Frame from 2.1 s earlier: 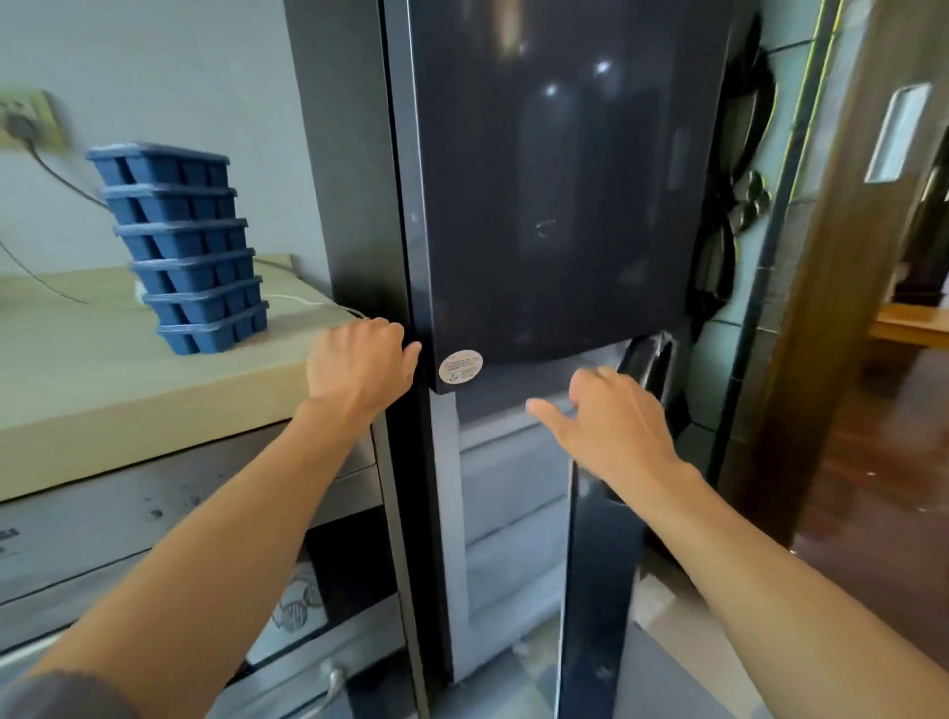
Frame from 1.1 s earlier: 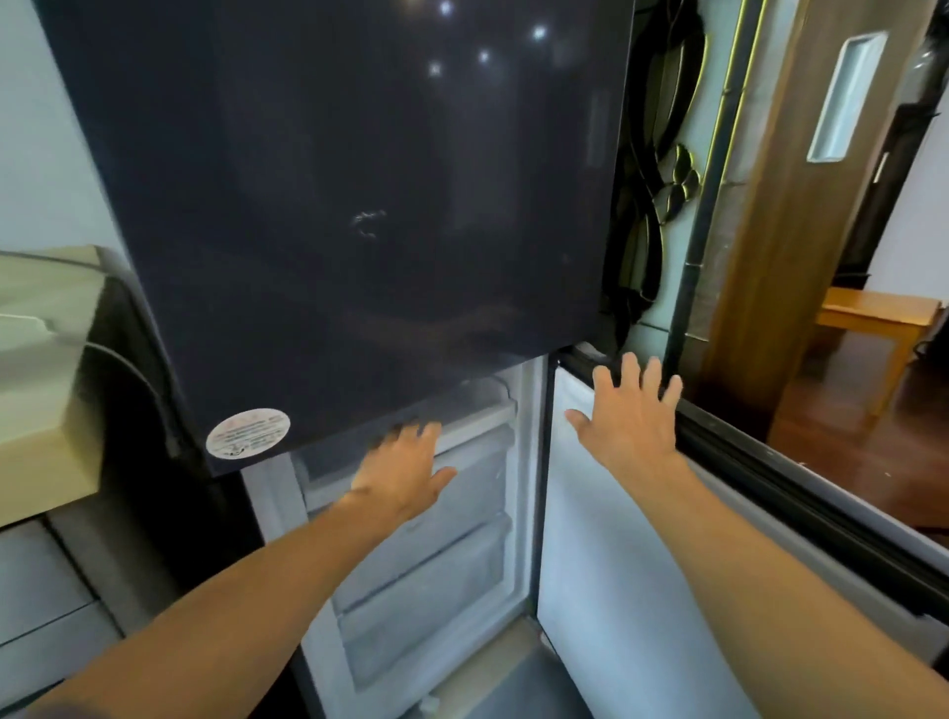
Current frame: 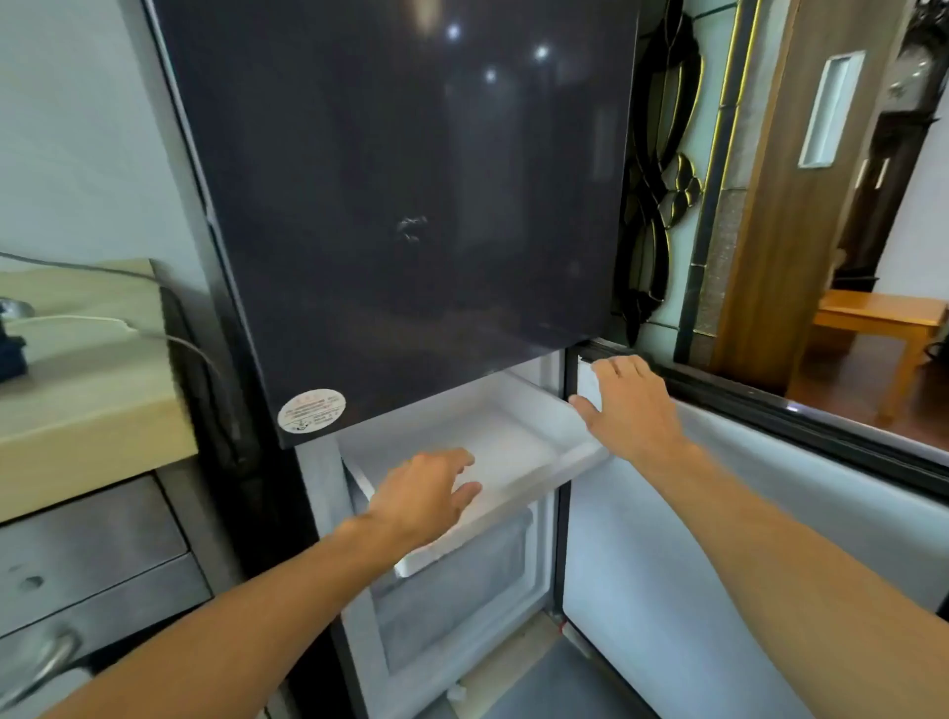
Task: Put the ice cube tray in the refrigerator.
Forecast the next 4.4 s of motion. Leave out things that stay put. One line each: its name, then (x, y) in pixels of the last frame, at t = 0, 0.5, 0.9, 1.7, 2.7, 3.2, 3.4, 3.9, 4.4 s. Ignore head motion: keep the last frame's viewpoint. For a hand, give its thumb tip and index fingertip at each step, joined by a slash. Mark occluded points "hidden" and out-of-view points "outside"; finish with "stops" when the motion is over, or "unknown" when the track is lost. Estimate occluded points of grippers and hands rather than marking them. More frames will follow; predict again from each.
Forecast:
blue lidded ice cube tray: outside outside outside outside (468, 362) (522, 435) (510, 430) (508, 415) (500, 405)
blue lidded ice cube tray: outside outside outside outside (355, 397) (465, 460) (461, 444) (478, 424) (471, 414)
left hand: (478, 478)/(471, 455) (135, 354)/(138, 371) outside outside (371, 435)/(346, 396) (481, 463)/(468, 453) (476, 444)/(463, 439) (490, 440)/(481, 435) (490, 443)/(476, 411)
right hand: (573, 395)/(598, 373) (177, 288)/(258, 308) outside outside (456, 392)/(493, 369) (519, 436)/(546, 431) (508, 433)/(529, 422) (523, 428)/(516, 420) (514, 435)/(509, 418)

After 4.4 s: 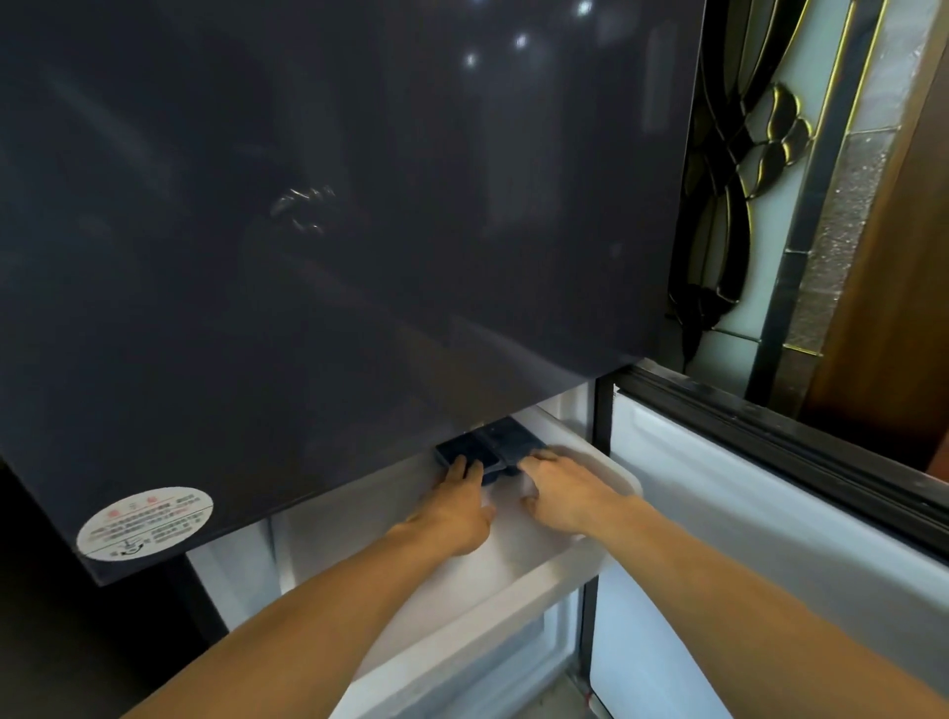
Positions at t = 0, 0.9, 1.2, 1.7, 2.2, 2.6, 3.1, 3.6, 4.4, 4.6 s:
blue lidded ice cube tray: outside outside outside outside outside outside outside (482, 543) (440, 505) (437, 499)
blue lidded ice cube tray: outside outside outside outside outside outside outside (323, 595) (373, 517) (383, 524)
left hand: (489, 502)/(473, 454) (57, 657)/(91, 639) unknown
right hand: (522, 493)/(517, 465) (193, 588)/(273, 642) unknown

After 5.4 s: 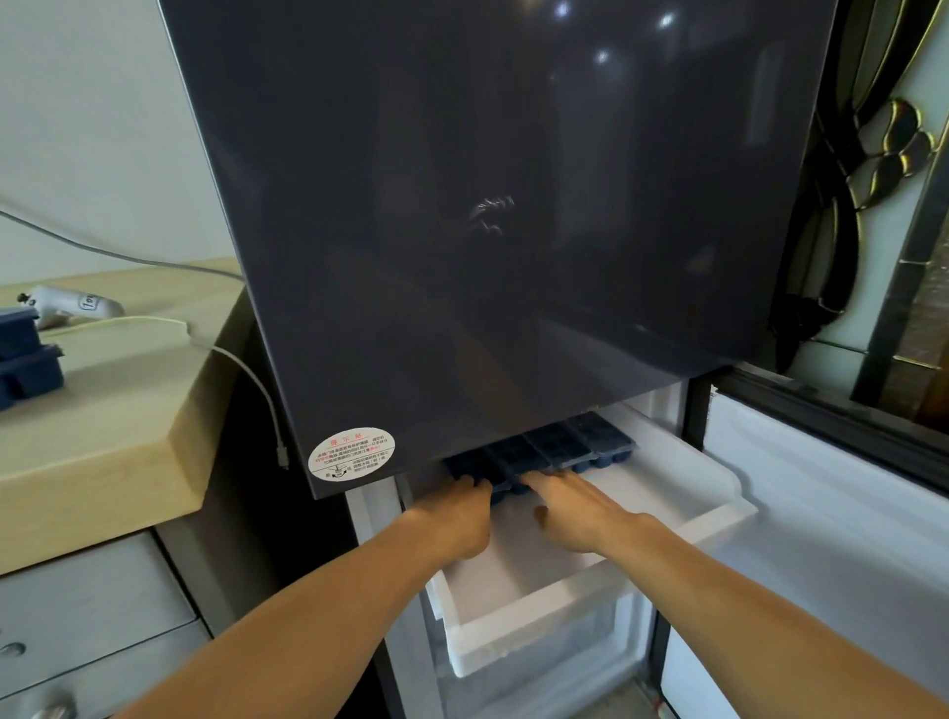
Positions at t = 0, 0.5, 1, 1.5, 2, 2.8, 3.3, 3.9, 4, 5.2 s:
blue lidded ice cube tray: (15, 332) (15, 332) (15, 332) outside (49, 325) (127, 321) (436, 356) (669, 502) (665, 500) (657, 481)
blue lidded ice cube tray: (25, 377) (25, 377) (25, 377) (25, 377) (25, 377) outside (225, 407) (561, 543) (564, 528) (615, 498)
left hand: (478, 513)/(480, 488) (479, 540)/(481, 495) (98, 535)/(131, 540) outside outside outside (128, 439)/(151, 410) (567, 550)/(537, 539) (572, 532)/(546, 531) (611, 521)/(603, 502)
right hand: (542, 506)/(515, 476) (530, 512)/(512, 488) (169, 454)/(189, 471) outside outside (19, 377)/(5, 328) (412, 425)/(446, 379) (678, 520)/(701, 506) (675, 517)/(697, 504) (671, 503)/(675, 517)

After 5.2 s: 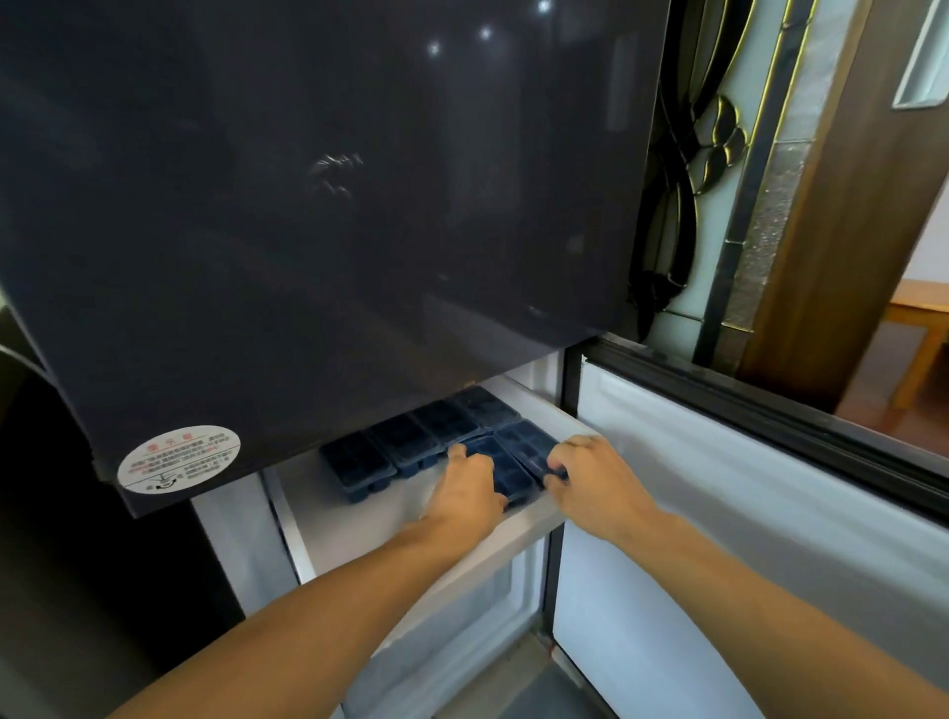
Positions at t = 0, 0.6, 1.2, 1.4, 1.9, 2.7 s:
lower freezer door: (764, 534) (764, 534) (764, 534) (764, 534) outside outside
blue lidded ice cube tray: (534, 449) (455, 422) (455, 422) (455, 422) (455, 422) hidden
blue lidded ice cube tray: (498, 470) (417, 435) (417, 435) (417, 435) (417, 435) hidden
left hand: (496, 492)/(489, 475) (466, 486)/(467, 474) (364, 592)/(374, 516) (353, 574)/(367, 510) (460, 585)/(455, 535) outside
right hand: (548, 469)/(552, 481) (507, 513)/(521, 490) (499, 506)/(504, 457) (612, 472)/(628, 420) (834, 544)/(912, 470) (299, 649)/(358, 546)

